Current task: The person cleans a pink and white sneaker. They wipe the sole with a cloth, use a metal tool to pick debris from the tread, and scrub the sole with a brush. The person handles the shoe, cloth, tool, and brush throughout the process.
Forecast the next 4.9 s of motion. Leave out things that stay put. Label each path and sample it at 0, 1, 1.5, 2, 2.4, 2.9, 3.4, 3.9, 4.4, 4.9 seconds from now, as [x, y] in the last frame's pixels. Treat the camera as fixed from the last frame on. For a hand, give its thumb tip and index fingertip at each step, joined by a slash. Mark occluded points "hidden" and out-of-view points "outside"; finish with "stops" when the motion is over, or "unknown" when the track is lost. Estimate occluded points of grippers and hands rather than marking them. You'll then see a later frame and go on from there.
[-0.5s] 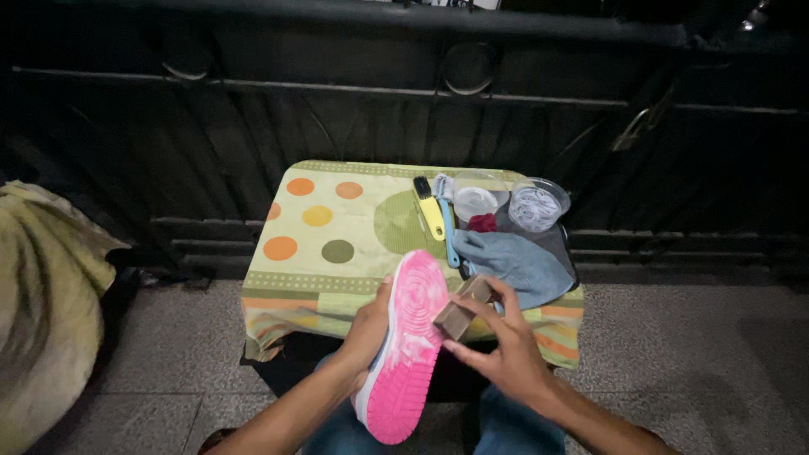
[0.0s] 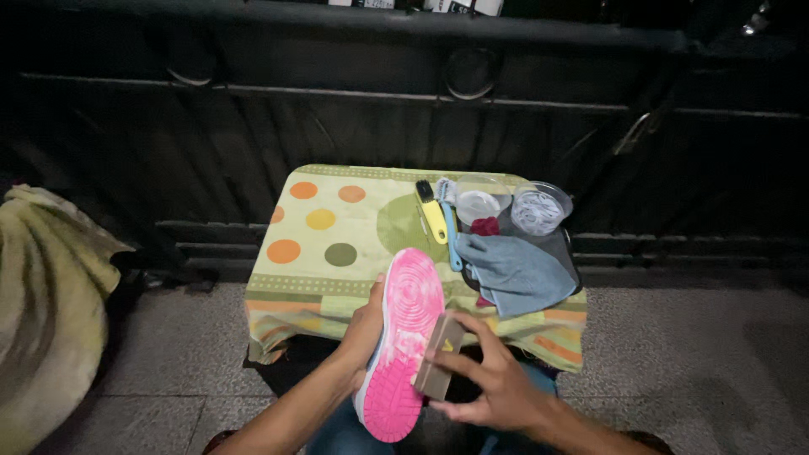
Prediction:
pink and white sneaker: [401, 344] [400, 341] [405, 352] [410, 355] [410, 358] [410, 350] [414, 348] [406, 348] [421, 335] [425, 345]
wooden block scrub brush: [439, 355] [452, 336] [441, 344] [466, 310] [469, 305] [439, 349] [460, 318] [443, 338] [451, 327] [467, 311]
left hand: [381, 278]/[415, 310] [382, 276]/[418, 301] [392, 284]/[424, 303] [396, 289]/[424, 309] [399, 291]/[425, 316] [391, 295]/[402, 309] [386, 296]/[399, 313] [374, 292]/[396, 302] [388, 279]/[408, 284] [395, 285]/[419, 295]
right hand: [432, 402]/[429, 355] [443, 383]/[444, 332] [431, 391]/[433, 343] [451, 346]/[459, 300] [453, 343]/[463, 299] [428, 397]/[433, 346] [446, 352]/[458, 310] [432, 385]/[434, 335] [440, 370]/[444, 324] [454, 347]/[459, 305]

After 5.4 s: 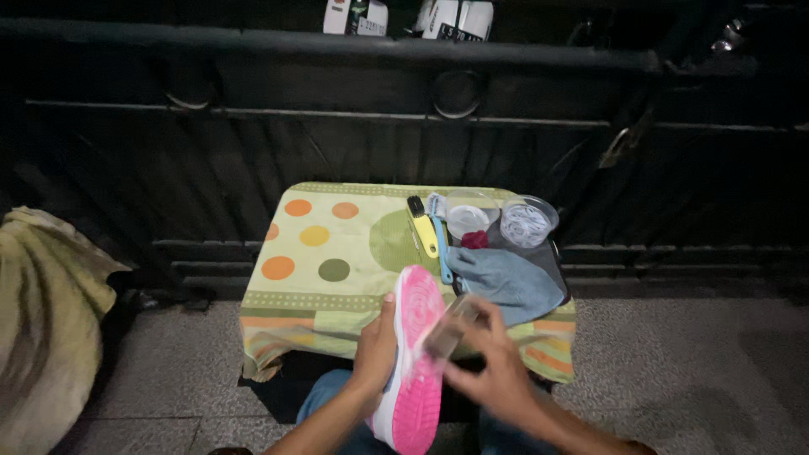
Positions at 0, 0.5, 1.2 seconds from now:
wooden block scrub brush: [451, 327] [443, 344] [442, 346]
left hand: [389, 297]/[413, 314] [409, 300]/[423, 335] [409, 299]/[429, 322]
right hand: [438, 365]/[443, 322] [432, 388]/[436, 339] [432, 392]/[431, 344]

